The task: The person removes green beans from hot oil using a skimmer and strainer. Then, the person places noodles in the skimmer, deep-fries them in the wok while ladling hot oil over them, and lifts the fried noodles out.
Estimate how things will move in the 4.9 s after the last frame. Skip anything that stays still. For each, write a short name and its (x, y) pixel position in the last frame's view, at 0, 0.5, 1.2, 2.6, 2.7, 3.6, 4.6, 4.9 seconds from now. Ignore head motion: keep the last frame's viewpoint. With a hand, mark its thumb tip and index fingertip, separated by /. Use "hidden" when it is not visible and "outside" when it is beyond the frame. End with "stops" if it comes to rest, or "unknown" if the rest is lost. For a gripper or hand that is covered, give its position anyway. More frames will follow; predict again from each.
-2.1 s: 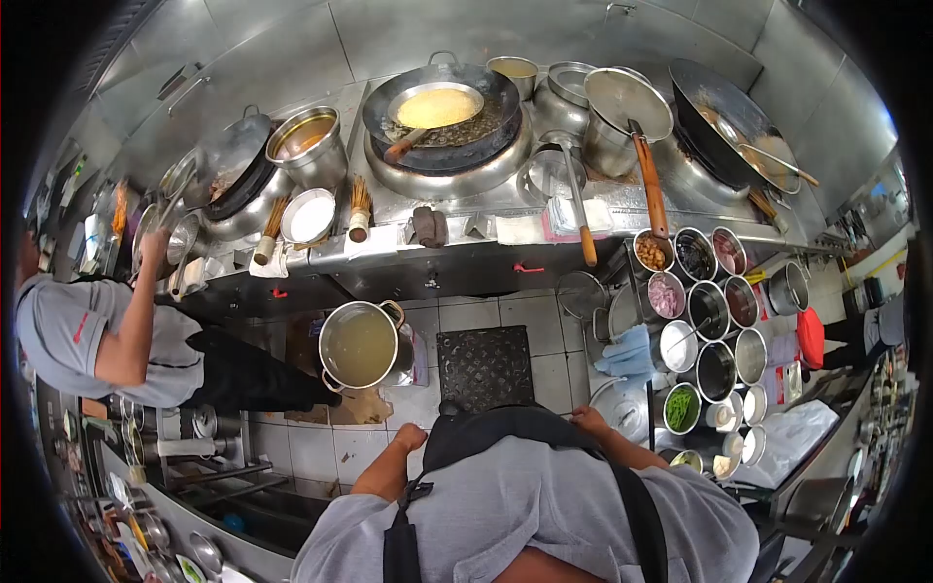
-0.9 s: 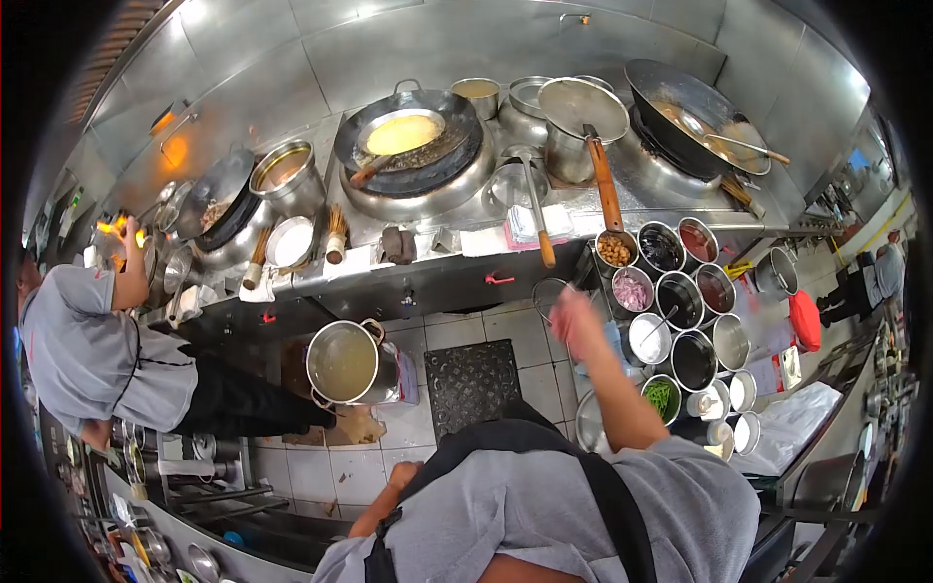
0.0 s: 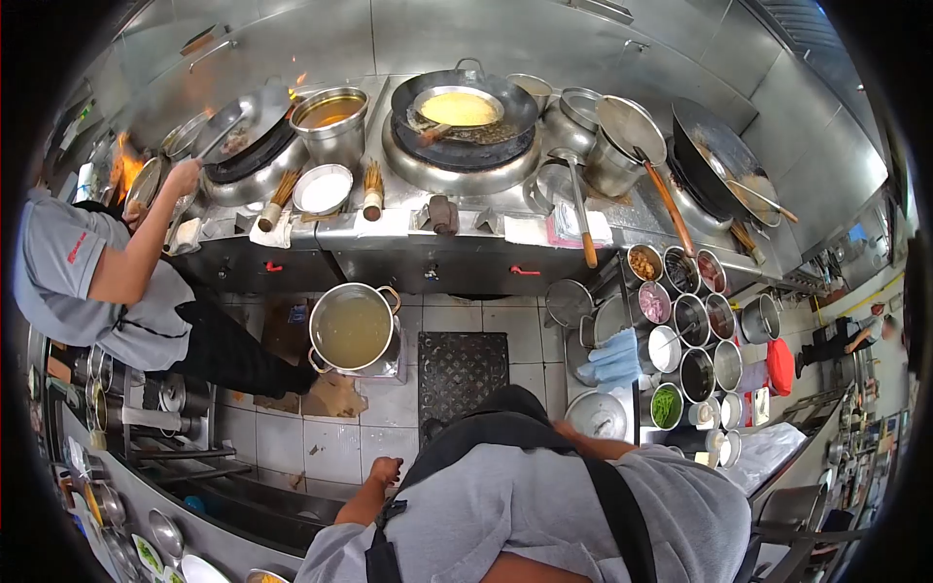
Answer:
left hand: (405, 459)/(405, 466) (418, 451)/(413, 453) (409, 447)/(404, 446) (442, 120)/(425, 139) (446, 122)/(437, 141) (443, 138)/(439, 138) stops
right hand: (541, 424)/(545, 423) (516, 400)/(518, 401) (534, 411)/(537, 411) (566, 360)/(566, 364) (567, 365)/(570, 369) (539, 369)/(536, 373) (532, 377)/(532, 379) (532, 363)/(529, 365)

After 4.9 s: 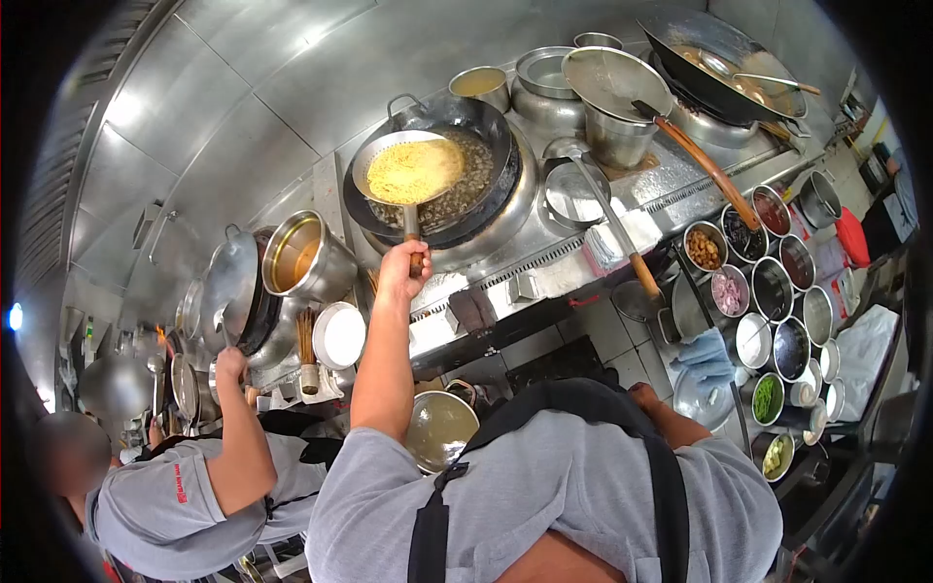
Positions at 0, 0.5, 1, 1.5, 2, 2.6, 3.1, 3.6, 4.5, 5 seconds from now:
bunch of yellow noodles: (414, 171) (442, 165) (436, 162) (422, 167) (399, 182) (404, 180) (412, 177) stops
long steel ladle with wooden handle: (606, 210) (606, 210) (606, 210) (606, 210) (584, 148) (450, 157) (465, 166) (483, 163) (495, 182) (473, 179)
right hand: (624, 396)/(622, 397) (605, 313)/(607, 316) (591, 296)/(596, 298) (658, 271)/(636, 282) (591, 262)/(593, 239) (492, 181)/(474, 159) (515, 187)/(497, 168) (514, 199)/(504, 172) (501, 224)/(498, 214) (521, 239)/(508, 201)

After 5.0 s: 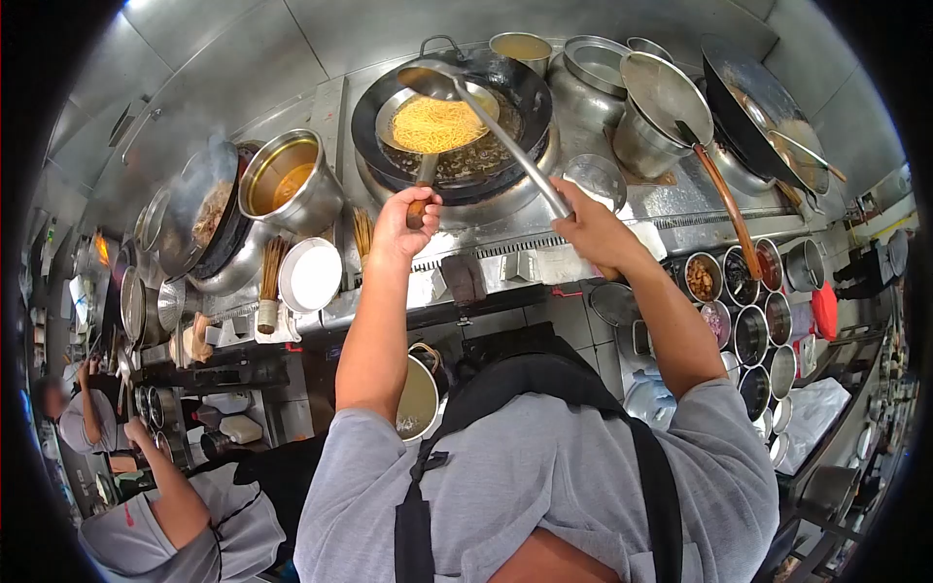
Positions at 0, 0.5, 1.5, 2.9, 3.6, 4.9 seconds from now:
perforated metal skimmer with wooden handle: (432, 154) (429, 153) (434, 153) (438, 86) (445, 63) (437, 156)
bunch of yellow noodles: (440, 122) (451, 117) (447, 118) (433, 7) outside (445, 125)
long steel ladle with wooden handle: (507, 143) (502, 170) (521, 139) (500, 98) (519, 94) (487, 127)
left hand: (426, 189)/(432, 192) (428, 190)/(428, 193) (431, 191)/(432, 191) (464, 155)/(457, 153) (457, 117)/(450, 118) (427, 195)/(431, 194)
right hand: (558, 225)/(553, 180) (549, 248)/(544, 204) (572, 219)/(566, 177) (578, 190)/(561, 138) (596, 191)/(584, 136) (522, 196)/(521, 163)

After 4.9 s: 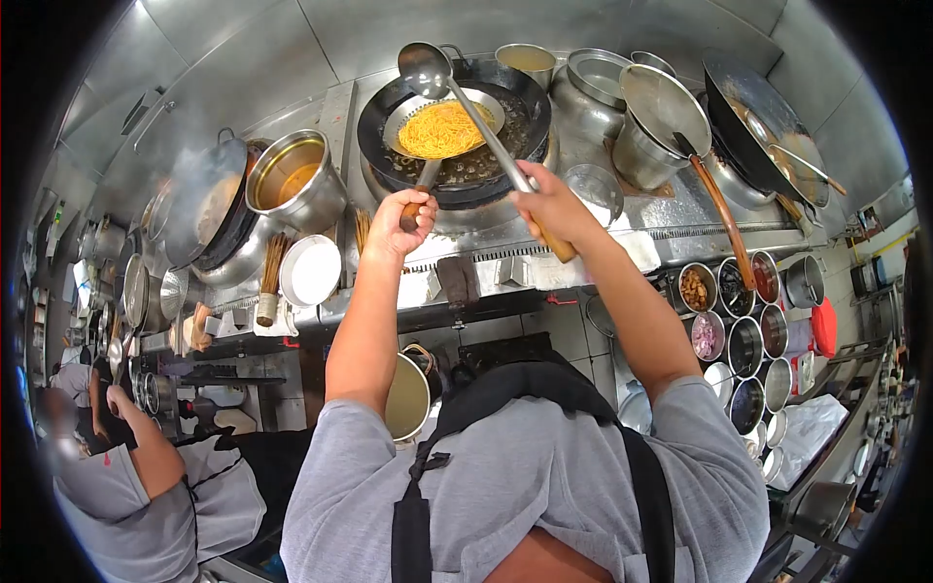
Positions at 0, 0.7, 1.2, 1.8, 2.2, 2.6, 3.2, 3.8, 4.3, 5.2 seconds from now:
perforated metal skimmer with wooden handle: (434, 159) (431, 160) (432, 160) (433, 159) (431, 159) (429, 159) (431, 158) (427, 136) (408, 132) (421, 97)
bunch of yellow noodles: (443, 130) (440, 131) (443, 132) (447, 130) (444, 130) (439, 133) (446, 129) (445, 100) (421, 94) (431, 59)
long steel ladle with wooden handle: (485, 134) (498, 152) (487, 151) (507, 139) (489, 151) (493, 164) (490, 149) (542, 36) (496, 54) (640, 114)
left hand: (423, 196)/(428, 196) (425, 200)/(426, 197) (426, 195)/(425, 195) (426, 199)/(425, 198) (426, 198)/(424, 197) (425, 197)/(424, 196) (426, 196)/(430, 198) (421, 191)/(421, 185) (410, 192)/(412, 187) (414, 162)/(421, 156)
right hand: (512, 198)/(513, 167) (520, 184)/(518, 177) (507, 199)/(509, 182) (523, 170)/(524, 161) (504, 198)/(507, 181) (523, 197)/(523, 195) (513, 194)/(512, 181) (553, 99)/(558, 52) (528, 105)/(517, 88) (629, 201)/(650, 168)

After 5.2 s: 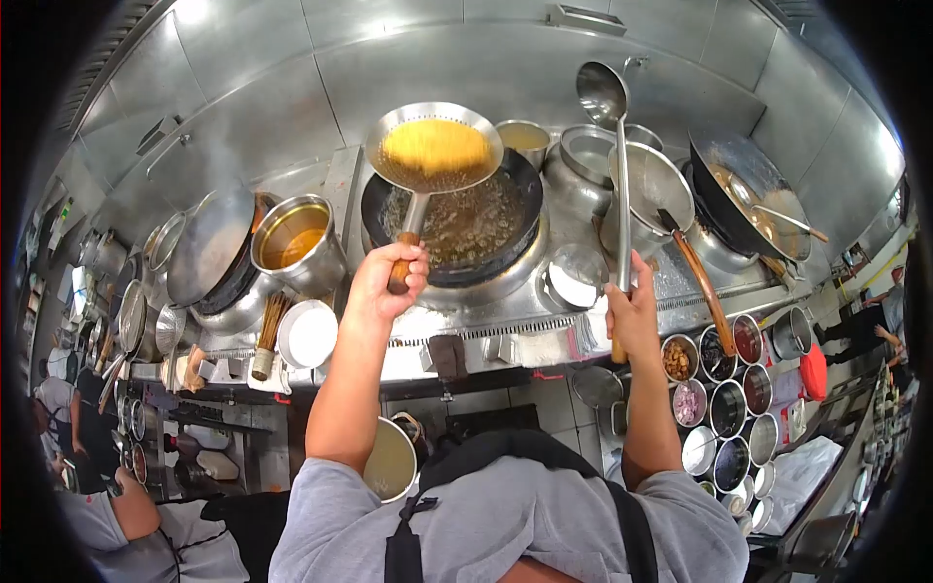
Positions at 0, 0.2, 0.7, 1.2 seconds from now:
perforated metal skimmer with wooden handle: (424, 187) (425, 225) (597, 166) (615, 104)
bunch of yellow noodles: (434, 147) (438, 193) (612, 146) (682, 185)
long steel ladle with wooden handle: (622, 204) (566, 255) (692, 238) (717, 234)
left hand: (414, 250)/(420, 244) (420, 282)/(415, 278) (573, 232)/(566, 220) (596, 156)/(590, 149)
right hand: (609, 288)/(630, 254) (564, 321)/(577, 287) (678, 288)/(687, 268) (702, 288)/(715, 268)

